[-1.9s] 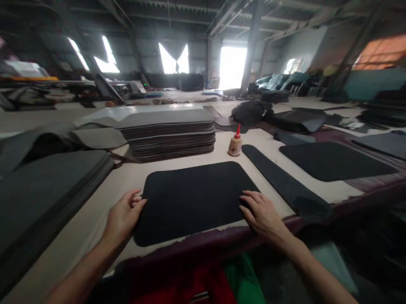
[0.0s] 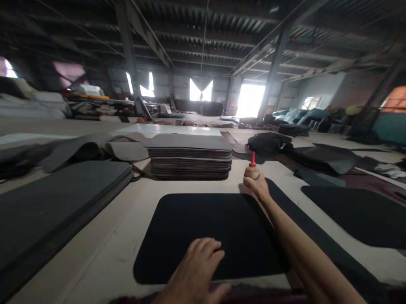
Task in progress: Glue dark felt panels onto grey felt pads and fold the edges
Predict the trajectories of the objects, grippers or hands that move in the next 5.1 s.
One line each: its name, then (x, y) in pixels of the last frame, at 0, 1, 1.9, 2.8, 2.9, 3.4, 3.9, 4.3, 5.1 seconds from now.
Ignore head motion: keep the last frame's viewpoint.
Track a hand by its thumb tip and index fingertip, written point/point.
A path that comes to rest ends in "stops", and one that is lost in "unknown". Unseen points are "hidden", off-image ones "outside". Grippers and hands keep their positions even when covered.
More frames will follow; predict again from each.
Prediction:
glue bottle with red nozzle: hidden (180, 240) (179, 200) (188, 195) (181, 199) (182, 187) (222, 186) (261, 189) (314, 241)
left hand: (225, 289)/(226, 254) outside/(228, 263) outside/(230, 258) outside/(231, 258) outside/(230, 257) outside/(230, 258) outside/(231, 257) outside/(230, 257) (233, 300)/(229, 255)

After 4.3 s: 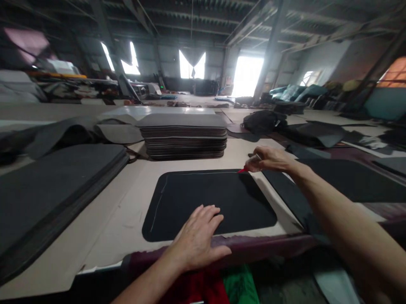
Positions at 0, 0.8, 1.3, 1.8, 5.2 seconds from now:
glue bottle with red nozzle: (252, 163) (294, 198) (301, 223) (227, 214) (241, 153)
left hand: (230, 254)/(224, 219) (227, 248)/(224, 218) (228, 246)/(223, 218) (164, 256)/(168, 248) unknown
right hand: (252, 165)/(255, 159) (293, 203)/(297, 194) (300, 231)/(303, 217) (232, 222)/(229, 207) (263, 168)/(265, 169)

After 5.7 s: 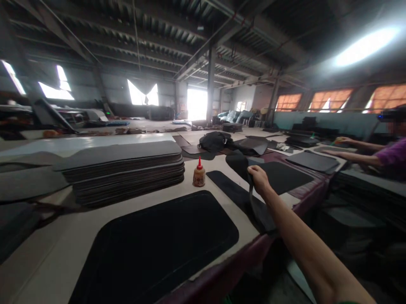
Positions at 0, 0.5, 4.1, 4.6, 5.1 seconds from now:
long dark felt strip: (252, 187) (252, 261) (172, 272) stops
right hand: (245, 166)/(248, 171) (224, 217)/(227, 206) unknown

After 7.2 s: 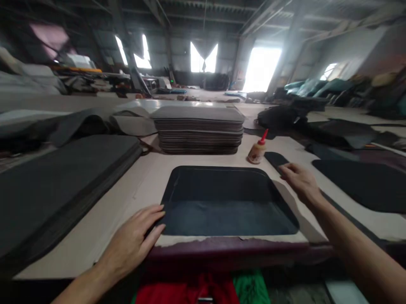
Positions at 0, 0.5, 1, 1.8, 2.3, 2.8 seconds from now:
glue bottle with red nozzle: (257, 151) (247, 160) (233, 173) (192, 208) (179, 207) (173, 204)
left hand: (164, 226)/(167, 213) (164, 223)/(165, 210) (164, 226)/(159, 200) (165, 228)/(157, 198) (166, 228)/(160, 200) (165, 228)/(161, 201)

